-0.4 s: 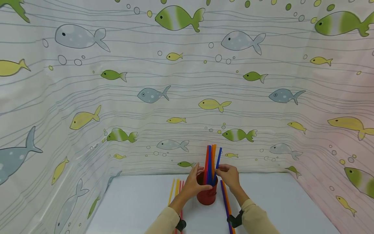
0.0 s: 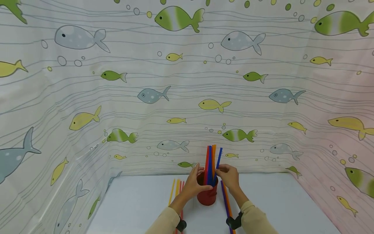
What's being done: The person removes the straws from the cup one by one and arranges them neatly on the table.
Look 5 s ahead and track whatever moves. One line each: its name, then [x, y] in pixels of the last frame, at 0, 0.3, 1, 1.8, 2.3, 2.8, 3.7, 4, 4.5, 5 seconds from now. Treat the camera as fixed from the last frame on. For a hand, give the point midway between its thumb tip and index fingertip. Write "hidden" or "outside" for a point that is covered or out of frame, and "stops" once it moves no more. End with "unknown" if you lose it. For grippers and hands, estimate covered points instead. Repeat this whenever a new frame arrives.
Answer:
blue straw: [217, 170] [218, 169] [224, 162] [234, 162] [237, 176] [236, 190] [235, 206] [235, 206] [234, 208] [232, 209]
right hand: [213, 169] [215, 167] [222, 158] [233, 153] [235, 165] [233, 179] [230, 194] stops

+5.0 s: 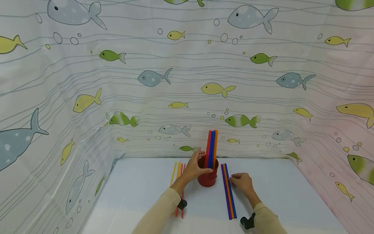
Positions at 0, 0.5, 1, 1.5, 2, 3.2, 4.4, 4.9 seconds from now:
orange straw: [215, 153] [215, 153] [215, 153] [215, 153] [215, 153] [215, 154] [218, 146] [224, 138]
right hand: [228, 179] [228, 177] [227, 172] [226, 166] [220, 157] [212, 153] [215, 145] [222, 135]

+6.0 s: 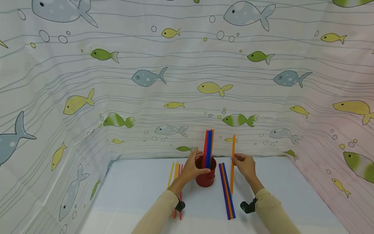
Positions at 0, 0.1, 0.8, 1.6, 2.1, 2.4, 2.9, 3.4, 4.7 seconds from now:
orange straw: [233, 164] [233, 168] [233, 183] [232, 189] stops
right hand: [231, 157] [231, 160] [229, 174] [228, 180] [228, 177] [227, 168] [217, 153] [211, 151] [211, 148]

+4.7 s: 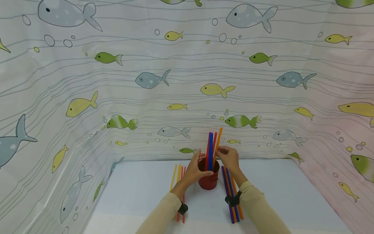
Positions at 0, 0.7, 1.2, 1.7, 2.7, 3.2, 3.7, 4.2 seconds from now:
orange straw: [216, 151] [224, 142] [233, 135] [238, 148] [240, 182] [240, 188] [238, 191] [238, 191]
right hand: [213, 150] [223, 139] [230, 132] [236, 144] [236, 174] [236, 180] [235, 182] [234, 183]

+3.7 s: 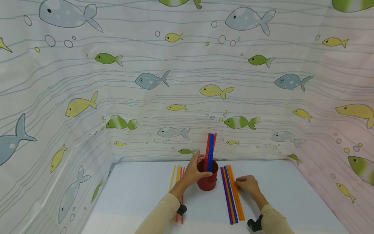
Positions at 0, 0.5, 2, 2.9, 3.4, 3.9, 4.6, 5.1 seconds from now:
blue straw: [210, 157] [210, 157] [210, 157] [210, 157] [210, 156] [210, 156] [218, 146] [230, 137]
right hand: [233, 183] [232, 184] [221, 160] [210, 156] [208, 156] [208, 155] [215, 143] [229, 133]

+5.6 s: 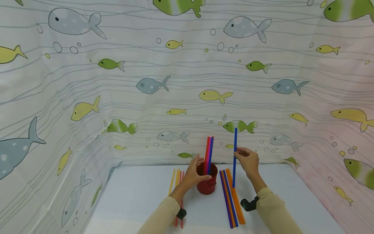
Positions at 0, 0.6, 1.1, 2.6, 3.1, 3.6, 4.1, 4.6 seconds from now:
blue straw: [235, 158] [239, 180] [240, 190] [238, 195] [237, 195] [237, 195] [237, 195] hidden
right hand: [233, 151] [236, 172] [237, 181] [235, 187] [234, 184] [228, 167] [213, 157] [207, 159]

